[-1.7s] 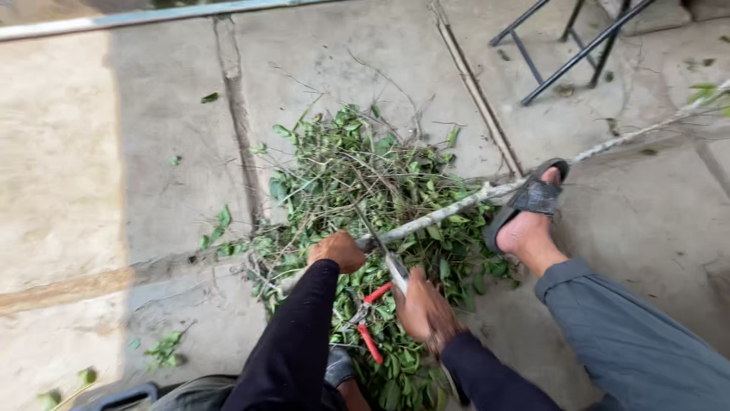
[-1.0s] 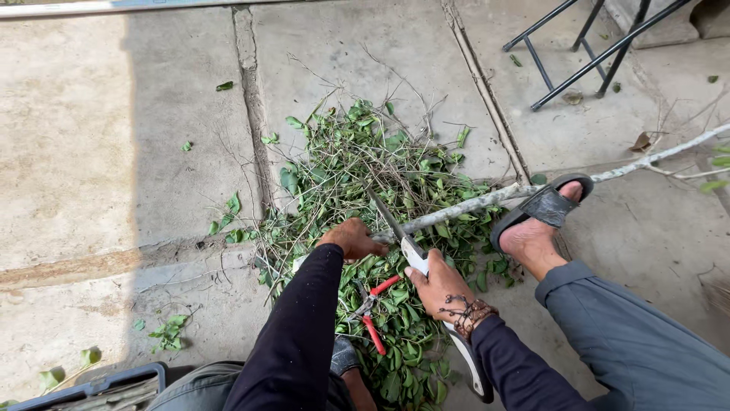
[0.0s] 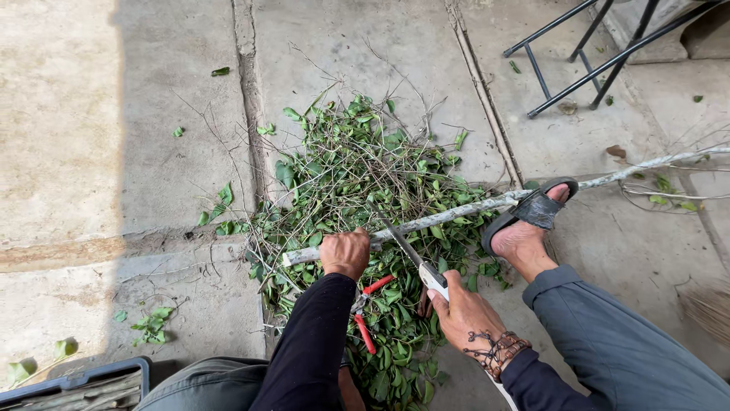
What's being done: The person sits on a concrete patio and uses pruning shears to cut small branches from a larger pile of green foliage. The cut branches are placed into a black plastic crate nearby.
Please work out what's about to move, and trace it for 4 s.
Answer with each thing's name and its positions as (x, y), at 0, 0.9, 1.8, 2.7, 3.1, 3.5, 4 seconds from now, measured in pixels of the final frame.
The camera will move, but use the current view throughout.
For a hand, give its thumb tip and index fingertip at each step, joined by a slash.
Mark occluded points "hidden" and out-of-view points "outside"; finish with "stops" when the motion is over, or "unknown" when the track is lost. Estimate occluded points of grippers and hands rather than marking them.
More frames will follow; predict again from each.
long pale tree branch: (513, 198) (502, 194) (496, 189) (497, 173) (496, 186) (490, 196) (493, 187)
white-handled pruning saw: (431, 277) (424, 293) (412, 282) (421, 287) (423, 307) (413, 291) (413, 313)
left hand: (357, 243)/(350, 246) (358, 241)/(350, 244) (355, 242)/(352, 248) (352, 231)/(346, 232) (358, 236)/(353, 245) (366, 244)/(357, 240) (355, 244)/(352, 242)
right hand: (433, 292)/(446, 282) (421, 300)/(435, 297) (410, 305)/(425, 296) (416, 299)/(430, 293) (421, 319)/(432, 308) (403, 307)/(420, 296) (409, 315)/(426, 310)

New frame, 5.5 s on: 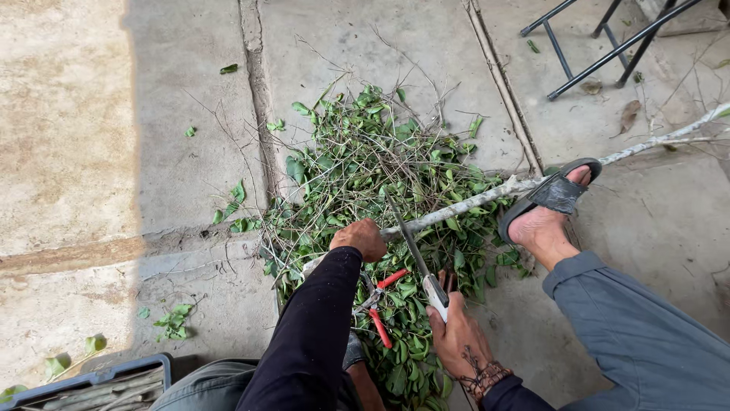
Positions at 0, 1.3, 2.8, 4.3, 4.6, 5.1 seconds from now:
long pale tree branch: (522, 185) (532, 177) (515, 181) (538, 194) (544, 188) (545, 166)
white-handled pruning saw: (435, 292) (407, 244) (437, 268) (465, 313) (478, 294) (485, 301)
left hand: (375, 243)/(370, 247) (384, 244)/(368, 256) (379, 256)/(361, 246) (402, 259)/(385, 267) (402, 261)/(381, 270) (386, 233)/(376, 230)
right hand: (431, 308)/(446, 303) (406, 258)/(419, 259) (434, 286)/(448, 269) (469, 332)/(474, 324) (486, 319)/(491, 297) (494, 326)/(500, 309)

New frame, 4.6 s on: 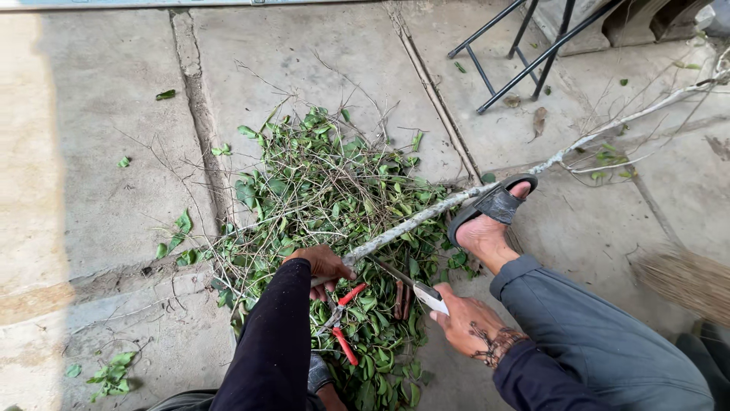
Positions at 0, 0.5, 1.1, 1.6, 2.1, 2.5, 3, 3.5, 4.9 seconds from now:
long pale tree branch: (471, 193) (470, 174) (484, 180) (476, 179) (454, 178) (445, 175) (453, 189) (454, 189) (461, 185)
white-handled pruning saw: (427, 296) (433, 300) (428, 313) (426, 321) (459, 304) (370, 293) (369, 304) (370, 308) (382, 306)
left hand: (354, 274)/(334, 285) (336, 248)/(326, 247) (315, 262)/(311, 273) (306, 251)/(296, 262) (289, 234)/(285, 238) (301, 246)/(294, 252) (303, 264)/(296, 267) (309, 267)/(295, 270) (323, 257)/(303, 267)
right hand: (436, 318)/(438, 297) (443, 322)/(447, 306) (438, 337)/(441, 321) (436, 342)/(440, 326) (448, 325)/(454, 297) (368, 308)/(375, 285) (368, 317)/(378, 306) (369, 324)/(377, 312) (381, 322)/(387, 307)

